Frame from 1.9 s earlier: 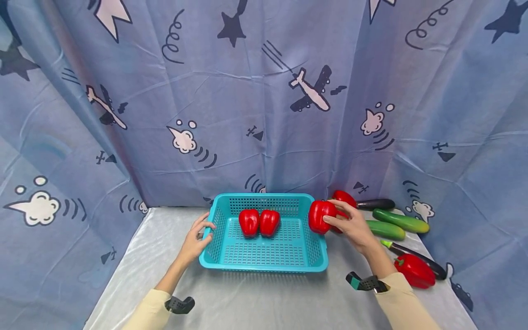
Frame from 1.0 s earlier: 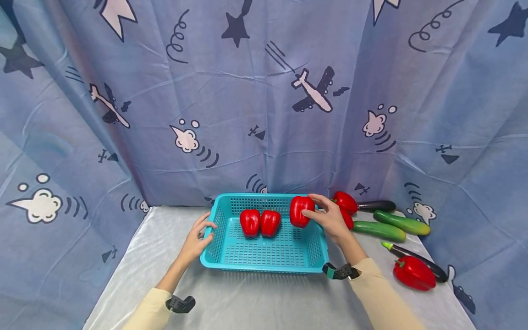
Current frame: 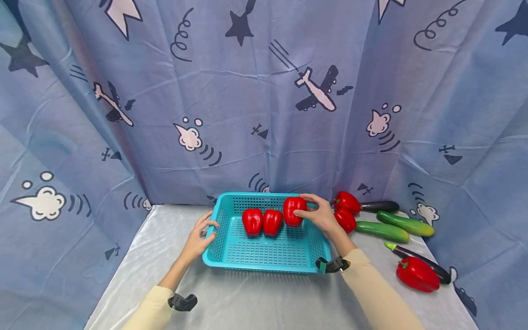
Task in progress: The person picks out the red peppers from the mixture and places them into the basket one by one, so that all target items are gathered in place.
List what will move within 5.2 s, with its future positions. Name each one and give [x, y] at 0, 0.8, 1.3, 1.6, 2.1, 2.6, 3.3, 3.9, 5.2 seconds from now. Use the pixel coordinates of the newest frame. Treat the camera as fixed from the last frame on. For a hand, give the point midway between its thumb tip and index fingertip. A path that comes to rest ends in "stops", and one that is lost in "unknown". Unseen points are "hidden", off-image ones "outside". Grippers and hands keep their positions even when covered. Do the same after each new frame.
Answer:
red bell pepper: [295, 212] [294, 214] [293, 214] [292, 215] [292, 215] [293, 223] stops
right hand: [306, 203] [305, 206] [304, 207] [304, 207] [303, 208] [301, 206] [309, 202] [325, 205] [393, 225]

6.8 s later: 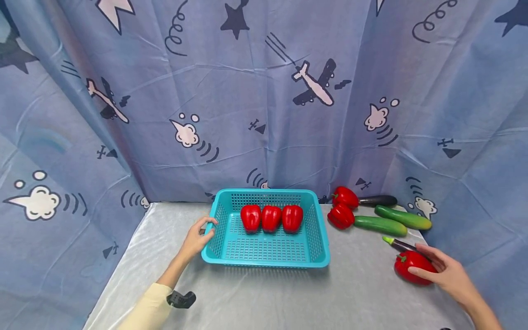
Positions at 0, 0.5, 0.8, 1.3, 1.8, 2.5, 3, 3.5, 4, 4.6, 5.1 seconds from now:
red bell pepper: [415, 268] [415, 268] [415, 268] [414, 268] [398, 256] [370, 239] [360, 231] [347, 225] [328, 221] [308, 220] [296, 220]
right hand: [420, 254] [420, 257] [419, 258] [419, 258] [407, 244] [383, 228] [374, 224] [360, 216] [341, 212] [320, 211] [307, 212]

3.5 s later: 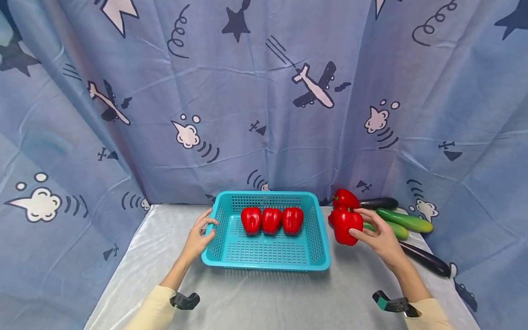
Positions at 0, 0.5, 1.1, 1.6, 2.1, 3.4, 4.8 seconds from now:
red bell pepper: [347, 227] [329, 223] [308, 222] [296, 222] [284, 229] [255, 242] [250, 247]
right hand: [361, 219] [342, 215] [321, 213] [308, 214] [294, 220] [264, 232] [259, 239]

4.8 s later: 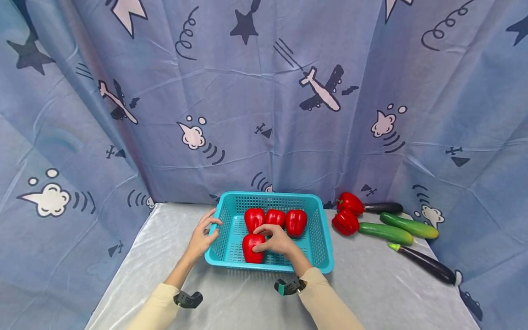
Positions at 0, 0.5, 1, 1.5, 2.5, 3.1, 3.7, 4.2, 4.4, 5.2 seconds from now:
right hand: [263, 240] [263, 241] [264, 238] [277, 227] [315, 222] [338, 223] [355, 222] [359, 217] [357, 216] [354, 217]

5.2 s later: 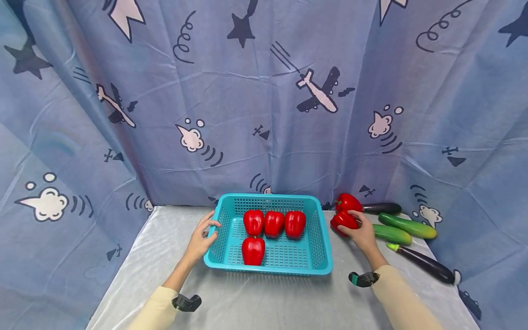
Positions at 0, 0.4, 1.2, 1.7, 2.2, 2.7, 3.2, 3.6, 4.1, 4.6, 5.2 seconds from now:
red bell pepper: [344, 224] [344, 225] [343, 225] [345, 228] [348, 230] [352, 225] [348, 221] [339, 220] [321, 221] [308, 224] [293, 231]
right hand: [353, 218] [355, 219] [357, 217] [359, 220] [362, 223] [364, 217] [358, 217] [350, 215] [334, 215] [319, 218] [304, 224]

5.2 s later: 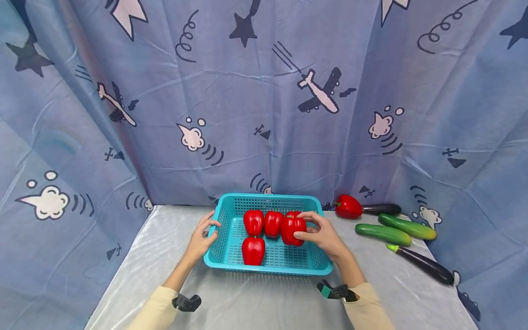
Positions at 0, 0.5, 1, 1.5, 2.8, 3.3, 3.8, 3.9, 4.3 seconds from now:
red bell pepper: [294, 231] [283, 239] [277, 245] [277, 250] stops
right hand: [304, 224] [292, 231] [287, 237] [287, 244] [285, 241] [286, 243] [284, 245] [285, 243] [289, 238]

